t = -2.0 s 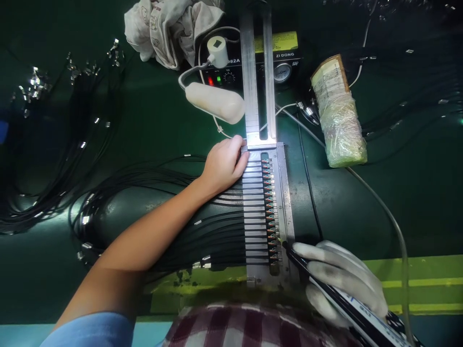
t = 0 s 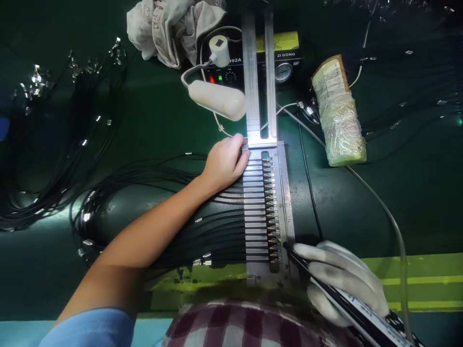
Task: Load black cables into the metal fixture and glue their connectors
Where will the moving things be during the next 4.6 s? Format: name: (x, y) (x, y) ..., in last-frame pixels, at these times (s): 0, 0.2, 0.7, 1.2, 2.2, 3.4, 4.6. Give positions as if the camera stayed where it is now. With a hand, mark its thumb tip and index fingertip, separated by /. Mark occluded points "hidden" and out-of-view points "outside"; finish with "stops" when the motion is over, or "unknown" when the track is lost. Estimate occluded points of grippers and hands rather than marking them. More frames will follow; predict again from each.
black glue dispenser syringe: (344, 300) (343, 298) (344, 295) (346, 312) (346, 312) (346, 319) (346, 320)
right hand: (314, 274)/(309, 269) (313, 272)/(308, 270) (313, 270)/(311, 265) (315, 283)/(309, 280) (315, 283)/(311, 276) (316, 288)/(310, 284) (318, 290)/(313, 284)

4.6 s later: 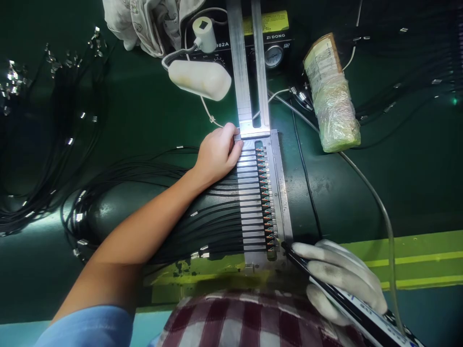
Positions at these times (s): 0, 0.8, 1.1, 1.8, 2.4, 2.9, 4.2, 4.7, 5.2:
black glue dispenser syringe: (342, 300) (345, 314) (343, 312) (345, 314) (343, 310) (350, 326) (348, 325) (347, 324) (432, 317)
right hand: (314, 273)/(309, 268) (316, 280)/(310, 277) (317, 279)/(310, 277) (318, 285)/(312, 280) (316, 278)/(310, 276) (322, 293)/(320, 288) (318, 295)/(311, 288) (316, 290)/(309, 285) (390, 297)/(365, 271)

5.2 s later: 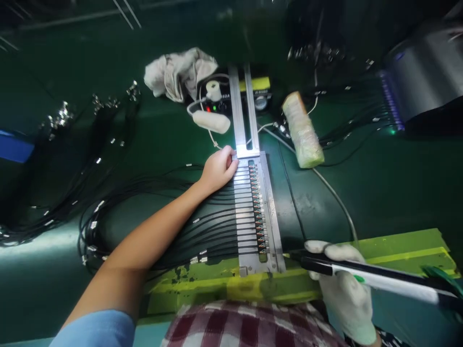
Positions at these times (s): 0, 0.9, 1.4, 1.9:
black glue dispenser syringe: (369, 276) (441, 229) (417, 237) hidden
plastic-wrapped cardboard sleeve: (302, 131) (252, 201) (233, 214) (248, 210)
slotted metal fixture with hinged lid: (255, 214) (257, 230) stops
left hand: (236, 162)/(235, 158) (211, 215)/(216, 183) (189, 239)/(195, 216) (209, 244)/(212, 228)
right hand: (344, 268)/(327, 251) outside/(422, 208) (406, 223)/(342, 197) unknown

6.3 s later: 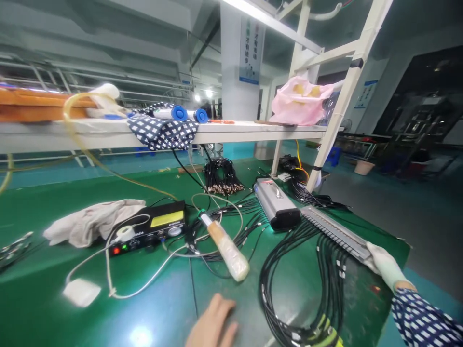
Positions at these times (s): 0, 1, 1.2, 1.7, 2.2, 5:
slotted metal fixture with hinged lid: (337, 235) (306, 232) (299, 231) stops
slotted metal fixture with hinged lid: (261, 205) (261, 205) (261, 205) (261, 205) (261, 205) outside
silver UV curing lamp: (276, 203) (307, 204) (312, 204) (333, 222) (339, 221) (276, 235)
left hand: (235, 321)/(237, 307) (176, 303)/(175, 303) stops

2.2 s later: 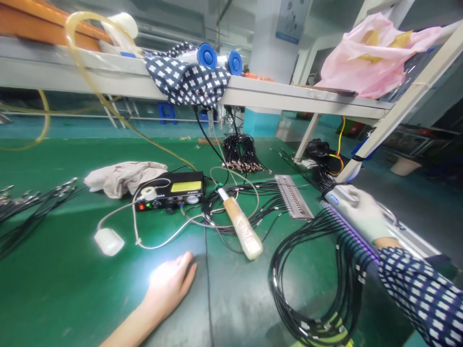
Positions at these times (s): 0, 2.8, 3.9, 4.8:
slotted metal fixture with hinged lid: (293, 197) outside outside outside
silver UV curing lamp: (380, 227) (324, 239) stops
left hand: (193, 265)/(191, 264) outside (163, 251)/(169, 245) (79, 339)/(104, 275)
right hand: (338, 199)/(346, 192) outside outside (176, 216)/(176, 200)

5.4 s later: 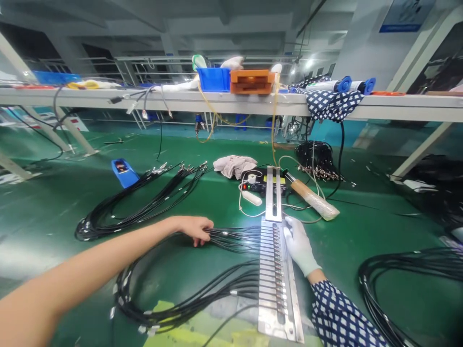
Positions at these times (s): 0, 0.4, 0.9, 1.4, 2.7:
looped bundle of black cables: (181, 275) (186, 273) (179, 273) (186, 281) (193, 237)
left hand: (211, 240)/(206, 238) (218, 226)/(207, 231) (204, 328)/(212, 287) (217, 314)/(204, 317) (207, 263)/(210, 234)

